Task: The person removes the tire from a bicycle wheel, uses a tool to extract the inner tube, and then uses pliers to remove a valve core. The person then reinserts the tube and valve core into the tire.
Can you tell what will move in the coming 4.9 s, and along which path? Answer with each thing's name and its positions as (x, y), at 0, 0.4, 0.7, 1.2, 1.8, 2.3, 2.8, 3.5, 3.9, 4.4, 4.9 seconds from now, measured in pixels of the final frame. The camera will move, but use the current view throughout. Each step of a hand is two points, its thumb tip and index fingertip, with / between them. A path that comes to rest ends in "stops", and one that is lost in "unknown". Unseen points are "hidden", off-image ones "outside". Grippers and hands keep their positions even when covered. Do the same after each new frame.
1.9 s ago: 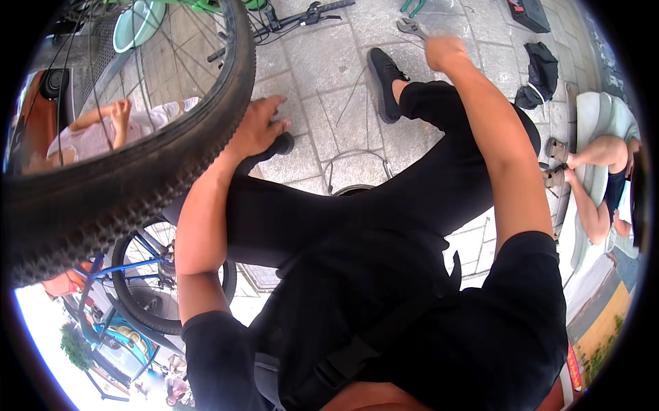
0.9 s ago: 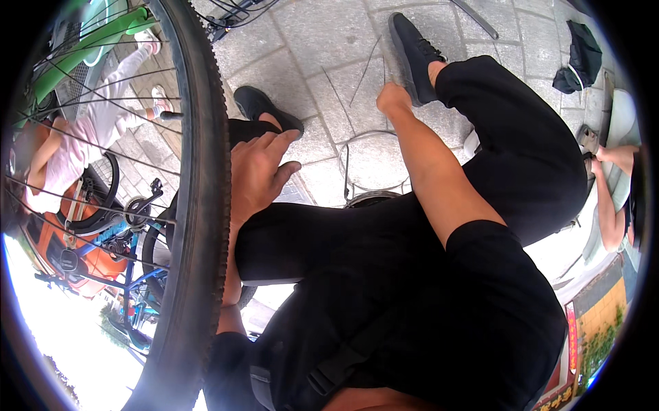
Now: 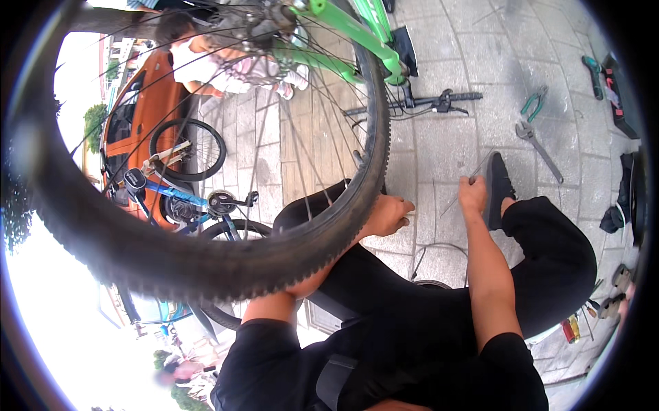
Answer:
green bicycle's front wheel with knobby black tire: (221, 108) (221, 108) (221, 108) (221, 108) (221, 108) (221, 108) (221, 108) (221, 108) (221, 108) (221, 108) (221, 93)
long thin metal spoke: (477, 173) (444, 161) (446, 181) (428, 190) (418, 187) (413, 198) (425, 205) (422, 206) (424, 214) (433, 205) (442, 197)
left hand: (404, 222)/(410, 208) (417, 201)/(418, 203) (414, 221)/(420, 226) (399, 233)/(409, 237) (399, 227)/(406, 226) (400, 231)/(404, 229) (402, 239)/(404, 250) (406, 235)/(402, 253) (399, 240)/(409, 240) (396, 259)/(401, 253) (345, 234)/(323, 217)
right hand: (466, 179)/(471, 183) (438, 176)/(434, 175) (439, 199)/(433, 192) (421, 213)/(411, 208) (415, 207)/(406, 194) (413, 204)/(407, 195) (418, 212)/(412, 203) (416, 210)/(413, 203) (430, 197)/(428, 197) (445, 182)/(438, 184) (459, 173)/(450, 174)

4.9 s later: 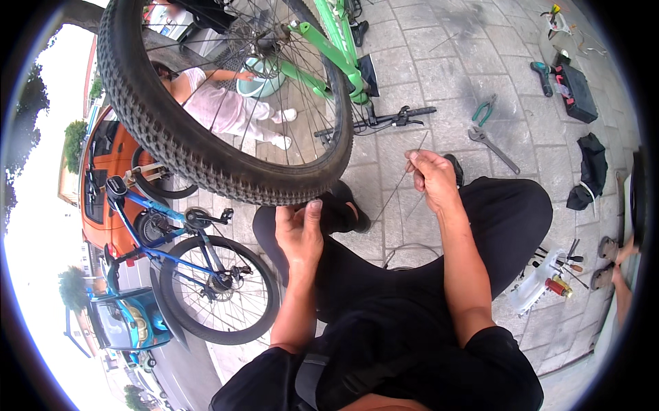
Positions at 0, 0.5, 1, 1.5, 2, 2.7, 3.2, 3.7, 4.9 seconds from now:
long thin metal spoke: (402, 178) (401, 181) (402, 183) (397, 183) (394, 186) (398, 184) (398, 183) (396, 186) (395, 193)
left hand: (319, 203)/(300, 193) (248, 208)/(244, 194) (225, 198)/(201, 169) (218, 189)/(197, 161) (246, 211)/(220, 179) (255, 142)/(274, 147) (262, 142)/(274, 147) (273, 144)/(277, 150) (283, 130)/(287, 128)

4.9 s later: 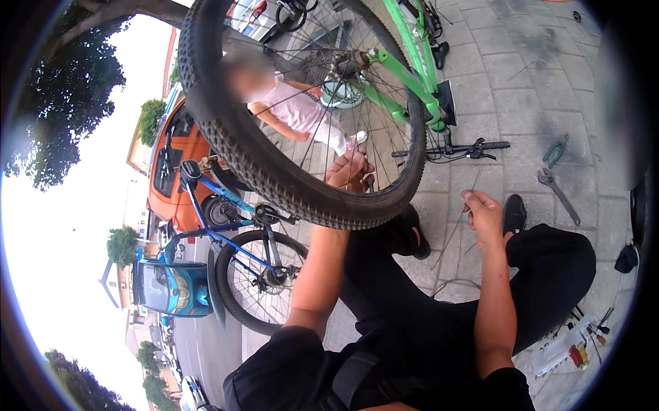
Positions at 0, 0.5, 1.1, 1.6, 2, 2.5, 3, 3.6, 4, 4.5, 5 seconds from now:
green bicycle's front wheel with knobby black tire: (317, 92) (319, 94) (318, 96) (320, 92) (323, 89) (327, 86) (333, 79) (331, 71) stops
long thin metal spoke: (455, 228) (459, 221) (458, 222) (458, 222) (458, 221) (457, 223) (454, 217) (470, 218) (479, 219) (490, 213) (501, 207)
left hand: (358, 155)/(363, 153) (314, 165)/(323, 166) (314, 172)/(342, 182) (309, 174)/(323, 179) (294, 171)/(312, 173) (299, 167)/(309, 181) (318, 185)/(328, 197) (323, 192)/(331, 204) (345, 182)/(350, 194) stops
right hand: (469, 195)/(463, 196) (469, 195)/(464, 199) (467, 195)/(463, 200) (466, 195)/(463, 198) (466, 196)/(463, 200) (464, 197)/(460, 200) (463, 200)/(459, 211) (462, 204)/(464, 207) (488, 191)/(490, 191) (528, 199)/(528, 195) (534, 199)/(534, 196)

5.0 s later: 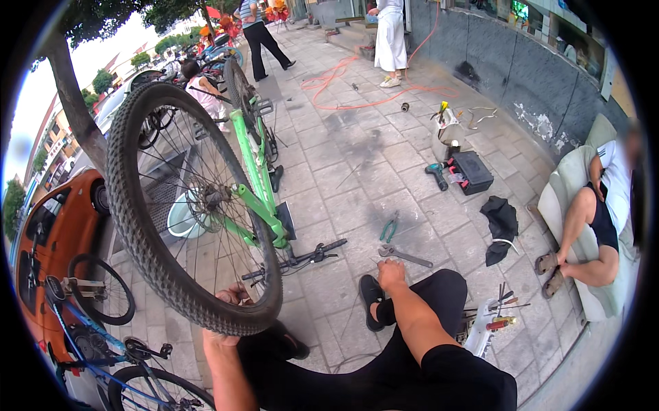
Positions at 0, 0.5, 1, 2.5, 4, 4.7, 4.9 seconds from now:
long thin metal spoke: (356, 288) (364, 280) (347, 290) (338, 294) (340, 313) stops
left hand: (222, 297)/(229, 308) (231, 292)/(234, 300) (231, 293)/(235, 298) (213, 311)/(224, 308) (323, 301)/(318, 297) stops
right hand: (383, 271)/(382, 268) (372, 256)/(372, 253) (346, 263)/(344, 266) (339, 277)/(332, 275) (352, 322)/(345, 317) stops

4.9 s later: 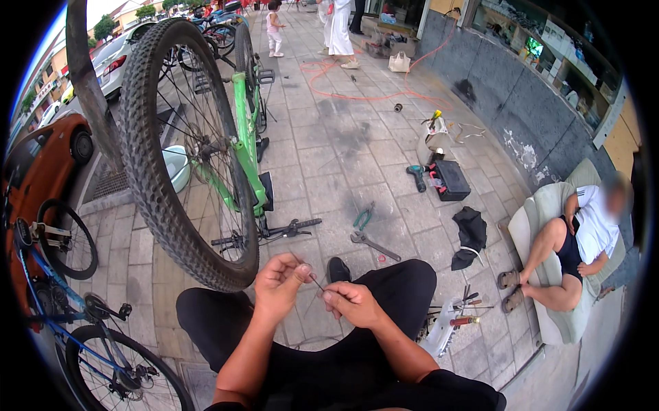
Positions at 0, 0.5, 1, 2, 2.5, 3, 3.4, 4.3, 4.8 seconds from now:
long thin metal spoke: (319, 286) (318, 282) (316, 273) (332, 276) (338, 279) (328, 272) (326, 274) stops
left hand: (306, 268)/(303, 260) (299, 262)/(298, 250) (288, 250)/(284, 244) (302, 252)/(298, 246) (305, 253)/(301, 246) (304, 254)/(302, 242) (302, 255)/(301, 241) (313, 260)/(311, 251) (316, 262)/(315, 254)
right hand: (326, 297)/(319, 294) (330, 295)/(322, 293) (354, 296)/(346, 305) (369, 295)/(360, 302) (374, 290)/(364, 300) (365, 292)/(358, 296) (361, 293)/(354, 297) (360, 298)/(352, 301) (356, 303)/(353, 313)

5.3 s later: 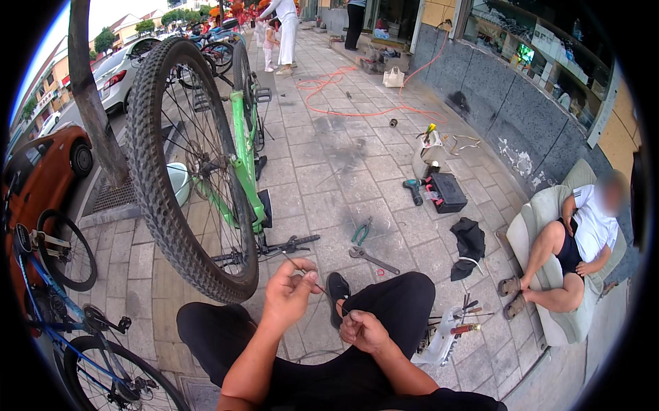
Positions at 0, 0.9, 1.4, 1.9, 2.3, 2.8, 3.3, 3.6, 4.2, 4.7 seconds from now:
long thin metal spoke: (317, 285) (322, 291) (325, 307) (325, 302) (332, 299) (335, 300) (341, 263) (306, 247) (281, 228) (246, 228)
left hand: (314, 276)/(312, 268) (318, 280)/(314, 264) (314, 282)/(312, 273) (306, 279)/(302, 268) (308, 299)/(307, 286) (292, 335)/(291, 317) (150, 282)/(168, 274) (177, 244)/(195, 245) (202, 226)/(217, 226) (209, 230)/(225, 221)
right hand: (355, 314)/(352, 325) (352, 311)/(340, 311) (337, 319)/(328, 318) (345, 314)/(337, 317) (369, 295)/(361, 303) (379, 280)/(373, 291) (381, 234)/(373, 242) (357, 201)/(350, 210) (323, 205)/(318, 218) (276, 223)/(275, 231)

